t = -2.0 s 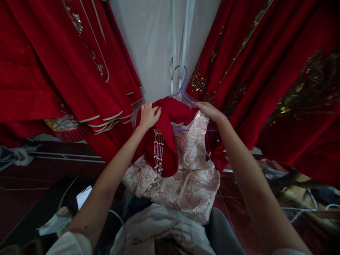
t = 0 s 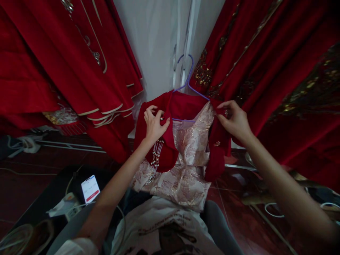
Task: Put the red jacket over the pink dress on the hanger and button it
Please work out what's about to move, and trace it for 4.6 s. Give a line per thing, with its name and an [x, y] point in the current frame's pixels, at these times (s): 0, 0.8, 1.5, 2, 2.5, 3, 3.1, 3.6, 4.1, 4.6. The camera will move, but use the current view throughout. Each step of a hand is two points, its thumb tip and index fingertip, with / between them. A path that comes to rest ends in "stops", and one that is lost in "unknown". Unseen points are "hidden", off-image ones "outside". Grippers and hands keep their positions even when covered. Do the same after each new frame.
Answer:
red jacket with beaded tassels: [173, 129] [182, 128] [183, 131] stops
left hand: [169, 118]/[165, 115] [181, 127]/[182, 124] [185, 125]/[183, 126] [191, 123]/[187, 124] [189, 125]/[186, 125] [189, 125]/[187, 125] [189, 125]/[187, 125] [188, 124]/[187, 126] [188, 124]/[188, 124] [184, 129]/[190, 133]
right hand: [215, 114]/[218, 107] [188, 126]/[190, 119] [188, 121]/[187, 116] [191, 122]/[191, 114] [190, 122]/[190, 114] [190, 123]/[191, 114] [191, 123]/[191, 114] [190, 124]/[191, 116] [189, 124]/[191, 113] [206, 143]/[205, 130]

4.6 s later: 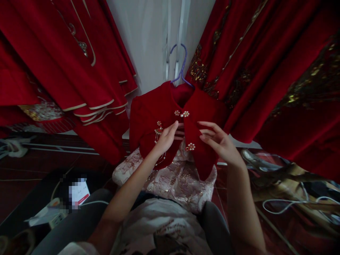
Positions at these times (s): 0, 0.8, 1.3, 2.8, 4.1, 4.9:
left hand: [178, 123]/[185, 128] [168, 141]/[169, 141] [168, 140]/[162, 126] [162, 129]/[162, 127] [170, 155]/[163, 140] [167, 141]/[169, 138]
right hand: [201, 136]/[200, 122] [169, 149]/[174, 139] [169, 144]/[175, 136] [167, 127]/[167, 123] [179, 148]/[177, 140] [174, 148]/[175, 144]

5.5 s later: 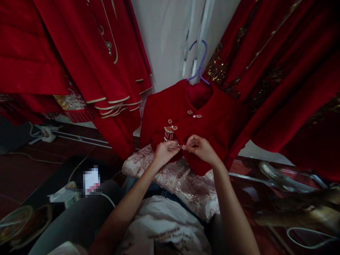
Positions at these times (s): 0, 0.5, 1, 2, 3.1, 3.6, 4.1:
left hand: [179, 149]/[179, 144] [180, 147]/[180, 144] [179, 147]/[181, 144] [172, 143]/[175, 141] [180, 148]/[178, 148] [175, 127]/[176, 126] [187, 123]/[188, 124]
right hand: [184, 147]/[188, 145] [183, 145]/[185, 143] [184, 144]/[184, 143] [212, 137]/[211, 135] [180, 149]/[182, 146] [191, 156]/[194, 154] [195, 159]/[197, 155]

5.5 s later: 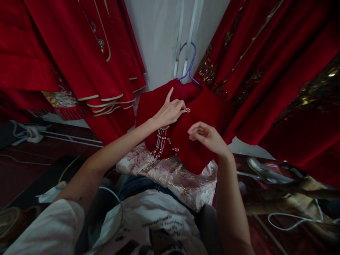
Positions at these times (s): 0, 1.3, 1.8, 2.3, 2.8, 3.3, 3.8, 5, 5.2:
red jacket with beaded tassels: [184, 126] [184, 127] [185, 98] [135, 144] stops
pink brocade dress: [173, 176] [173, 176] [173, 176] [178, 154] [178, 155] [175, 161] [178, 160] [175, 154] [175, 154]
left hand: [185, 111]/[185, 110] [173, 104]/[179, 90] [142, 95]/[144, 92] [149, 127]/[153, 120] [152, 97]/[154, 97] [143, 119]/[142, 122] [175, 123]/[170, 123] [130, 102]/[133, 105] [131, 98]/[134, 102]
right hand: [190, 132]/[190, 132] [176, 107]/[187, 101] [217, 101]/[224, 100] [226, 93]/[231, 110] [222, 99]/[220, 100] [220, 127]/[219, 130] [231, 125]/[229, 125] [221, 95]/[225, 99] [222, 94]/[225, 99]

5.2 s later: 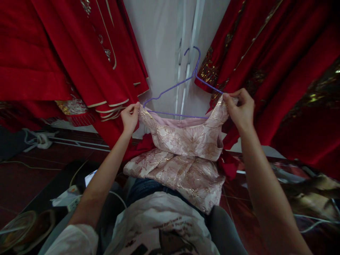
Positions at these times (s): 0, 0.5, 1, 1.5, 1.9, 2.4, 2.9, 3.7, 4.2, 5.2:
red jacket with beaded tassels: [142, 147] [142, 147] [145, 143] [147, 146] [146, 144] [142, 125] [164, 119] [168, 121] [170, 121] [175, 124]
pink brocade dress: [182, 156] [183, 155] [182, 155] [182, 156] [183, 156] [184, 155] [185, 157] [187, 178] stops
left hand: [138, 103]/[140, 106] [147, 93]/[152, 97] [160, 130]/[159, 127] [159, 139]/[161, 133] [151, 140]/[150, 140] [149, 101]/[150, 102] [174, 79]/[172, 82] [169, 101]/[164, 106] [168, 102]/[164, 106] [169, 105]/[166, 108]
right hand: [226, 95]/[230, 100] [224, 97]/[228, 101] [223, 97]/[227, 101] [223, 97]/[228, 100] [223, 98]/[227, 101] [222, 96]/[227, 100] [223, 96]/[227, 98] [202, 76]/[208, 83] [201, 97]/[201, 90] [232, 106]/[231, 101]

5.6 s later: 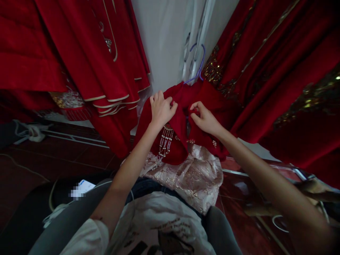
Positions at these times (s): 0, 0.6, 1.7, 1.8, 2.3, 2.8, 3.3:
left hand: [175, 102]/[171, 105] [179, 109]/[172, 104] [182, 120]/[185, 120] [182, 120]/[186, 120] [188, 119]/[187, 121] [186, 119]/[186, 122] [189, 119]/[188, 123]

